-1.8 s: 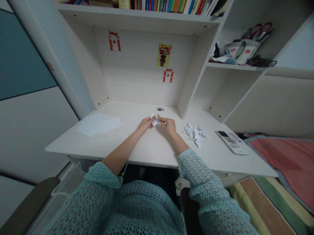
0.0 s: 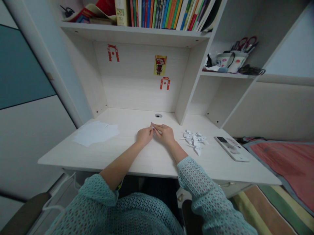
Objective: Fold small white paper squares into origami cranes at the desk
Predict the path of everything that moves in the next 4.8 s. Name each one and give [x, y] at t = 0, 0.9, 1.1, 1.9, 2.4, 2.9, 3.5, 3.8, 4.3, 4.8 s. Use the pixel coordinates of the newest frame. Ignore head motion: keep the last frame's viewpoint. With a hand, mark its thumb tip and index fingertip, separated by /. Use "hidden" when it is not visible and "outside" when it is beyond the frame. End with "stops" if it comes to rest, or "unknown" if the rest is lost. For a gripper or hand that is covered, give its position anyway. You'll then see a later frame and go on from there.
partly folded white origami paper: [152, 128] [150, 123] [151, 123] [153, 126] [154, 127] [156, 128] [156, 128] [157, 123] [156, 126] [155, 127]
left hand: [153, 130]/[153, 124] [152, 127]/[152, 124] [152, 127]/[152, 125] [152, 131]/[154, 127] [156, 129]/[156, 122] [155, 129]/[157, 125] [155, 129]/[159, 127] [155, 127]/[153, 117] [156, 127]/[157, 125] [156, 127]/[157, 125]
right hand: [155, 130]/[152, 125] [155, 127]/[152, 124] [154, 127]/[153, 124] [154, 128]/[154, 123] [158, 127]/[156, 122] [158, 126]/[157, 122] [157, 127]/[156, 123] [158, 126]/[157, 120] [157, 127]/[155, 122] [156, 126]/[155, 123]

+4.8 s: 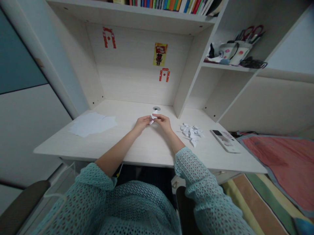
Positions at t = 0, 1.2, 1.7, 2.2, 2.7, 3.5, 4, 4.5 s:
right hand: [154, 119]/[153, 115] [155, 120]/[155, 118] [155, 118]/[155, 118] [154, 119]/[154, 118] [153, 120]/[153, 117] [150, 123]/[151, 125] stops

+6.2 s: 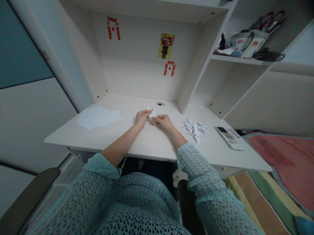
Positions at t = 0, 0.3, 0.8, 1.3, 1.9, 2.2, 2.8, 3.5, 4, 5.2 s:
right hand: [152, 118]/[153, 121] [152, 119]/[152, 119] [152, 119]/[153, 118] [158, 114]/[159, 114] [155, 116]/[154, 113] [155, 116]/[154, 112] [156, 115]/[155, 110] [156, 115]/[155, 111] [157, 114]/[155, 111] [158, 112]/[156, 112]

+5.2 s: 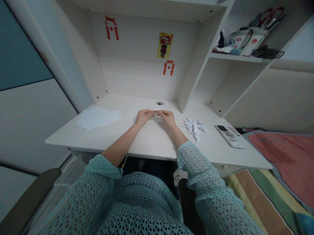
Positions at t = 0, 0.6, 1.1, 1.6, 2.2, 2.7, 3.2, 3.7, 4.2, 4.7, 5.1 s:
left hand: [156, 113]/[156, 112] [157, 112]/[156, 112] [155, 111]/[154, 111] [155, 111]/[154, 111] [154, 111]/[153, 110] [154, 111]/[153, 110] [154, 111]/[152, 107] [156, 111]/[154, 106] [156, 111]/[155, 108] stops

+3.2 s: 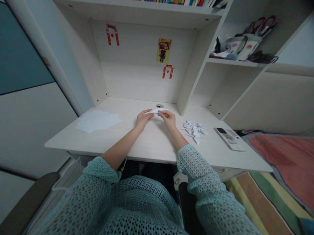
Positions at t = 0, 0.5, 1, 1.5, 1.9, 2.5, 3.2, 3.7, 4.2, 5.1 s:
left hand: [153, 114]/[151, 110] [155, 114]/[154, 108] [155, 114]/[155, 111] [156, 115]/[155, 111] [155, 114]/[155, 111] [155, 115]/[155, 113] [155, 114]/[154, 111] [155, 115]/[155, 114] stops

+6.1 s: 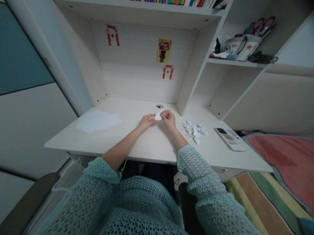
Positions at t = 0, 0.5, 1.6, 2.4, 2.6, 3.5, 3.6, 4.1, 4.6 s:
left hand: [159, 122]/[157, 116] [155, 116]/[154, 117] [155, 116]/[152, 108] [155, 116]/[155, 113] stops
right hand: [162, 115]/[162, 114] [157, 117]/[159, 112] [155, 118]/[155, 114] stops

